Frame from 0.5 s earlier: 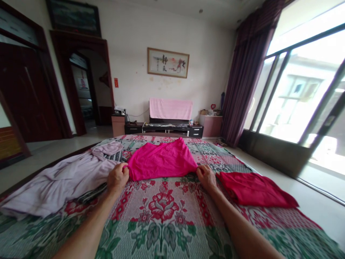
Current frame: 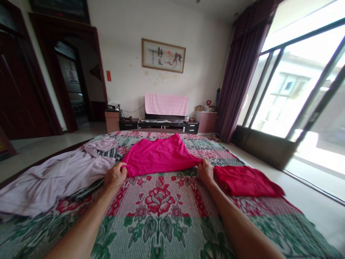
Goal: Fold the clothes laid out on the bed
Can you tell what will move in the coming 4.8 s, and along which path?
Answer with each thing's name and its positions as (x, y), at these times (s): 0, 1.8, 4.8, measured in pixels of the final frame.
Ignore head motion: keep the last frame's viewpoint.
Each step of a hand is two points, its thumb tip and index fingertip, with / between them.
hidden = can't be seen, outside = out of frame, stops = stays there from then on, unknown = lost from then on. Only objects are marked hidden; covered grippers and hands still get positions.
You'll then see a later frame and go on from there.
bright pink T-shirt: (160, 156) (162, 159) (169, 168)
left hand: (123, 167)/(126, 164) (123, 177)/(127, 176) (119, 154)/(119, 152)
right hand: (200, 163)/(198, 160) (202, 169)/(201, 173) unknown

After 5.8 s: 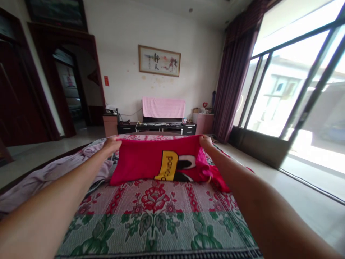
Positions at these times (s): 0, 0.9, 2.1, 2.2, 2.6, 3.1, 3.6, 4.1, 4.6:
bright pink T-shirt: (161, 160) (158, 153) (158, 157) (159, 157) (160, 158) (162, 157) (162, 157) (158, 158) (158, 159)
pile of lilac and striped clothes: (59, 174) (59, 174) (59, 174) (59, 174) (59, 174) (61, 178) (56, 180) (53, 181) (53, 181)
left hand: (123, 140)/(122, 140) (123, 162)/(125, 161) (116, 168)/(116, 168) (116, 169)/(117, 167) (121, 169)/(120, 171) (105, 169)/(110, 162) (96, 167)/(97, 166) (94, 167)/(94, 165) (98, 167)/(101, 162)
right hand: (200, 135)/(198, 138) (191, 159)/(189, 161) (191, 164)/(193, 167) (191, 164)/(193, 167) (192, 165)/(194, 169) (192, 166)/(193, 169) (192, 166)/(193, 171) (190, 169)/(189, 162) (124, 179)/(121, 178)

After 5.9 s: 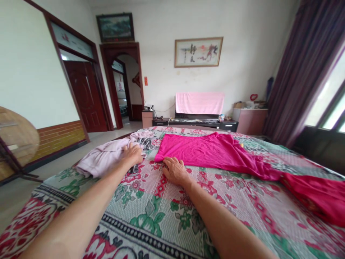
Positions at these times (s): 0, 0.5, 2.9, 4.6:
bright pink T-shirt: (205, 152) (204, 151) (196, 152) (224, 155)
folded red garment: (318, 196) (318, 196) (333, 202) outside
pile of lilac and striped clothes: (111, 155) (122, 156) stops
left hand: (142, 155)/(145, 152) (160, 157)/(160, 153) (158, 159)/(159, 158) (312, 203)/(302, 184)
right hand: (165, 168)/(162, 163) (179, 163)/(176, 158) outside unknown

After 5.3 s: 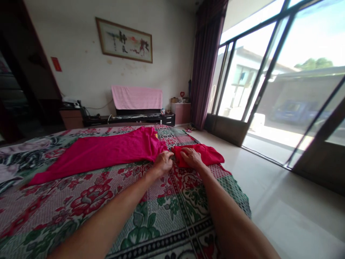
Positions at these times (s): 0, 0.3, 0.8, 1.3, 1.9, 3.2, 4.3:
bright pink T-shirt: (105, 151) (105, 151) (101, 152) (94, 153) (92, 156) (109, 156) (105, 157)
left hand: (168, 159)/(173, 153) (115, 163)/(123, 158) (43, 180)/(53, 175) (29, 175)/(40, 172) (17, 182)/(24, 184) (83, 169)/(85, 164) (83, 168)/(84, 164)
right hand: (183, 154)/(180, 150) (174, 153)/(169, 150) (166, 158)/(160, 155) (164, 154)/(162, 153) (164, 157)/(164, 161) unknown

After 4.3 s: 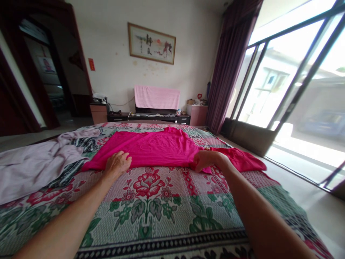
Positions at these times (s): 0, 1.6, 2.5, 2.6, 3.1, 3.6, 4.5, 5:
bright pink T-shirt: (151, 150) (150, 149) (152, 148) (152, 146) (150, 143) (152, 142) (150, 149) (146, 153)
left hand: (129, 157)/(128, 154) (87, 173)/(94, 173) (87, 170)/(88, 170) unknown
right hand: (198, 170)/(196, 167) (187, 164)/(185, 166) unknown

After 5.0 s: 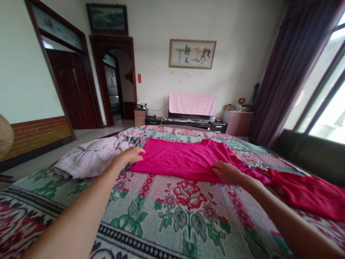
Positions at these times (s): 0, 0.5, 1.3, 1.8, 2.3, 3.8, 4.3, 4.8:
left hand: (140, 158)/(145, 154) (141, 158)/(142, 159) (138, 156)/(140, 153) (151, 153)/(153, 151) (167, 163)/(167, 164) stops

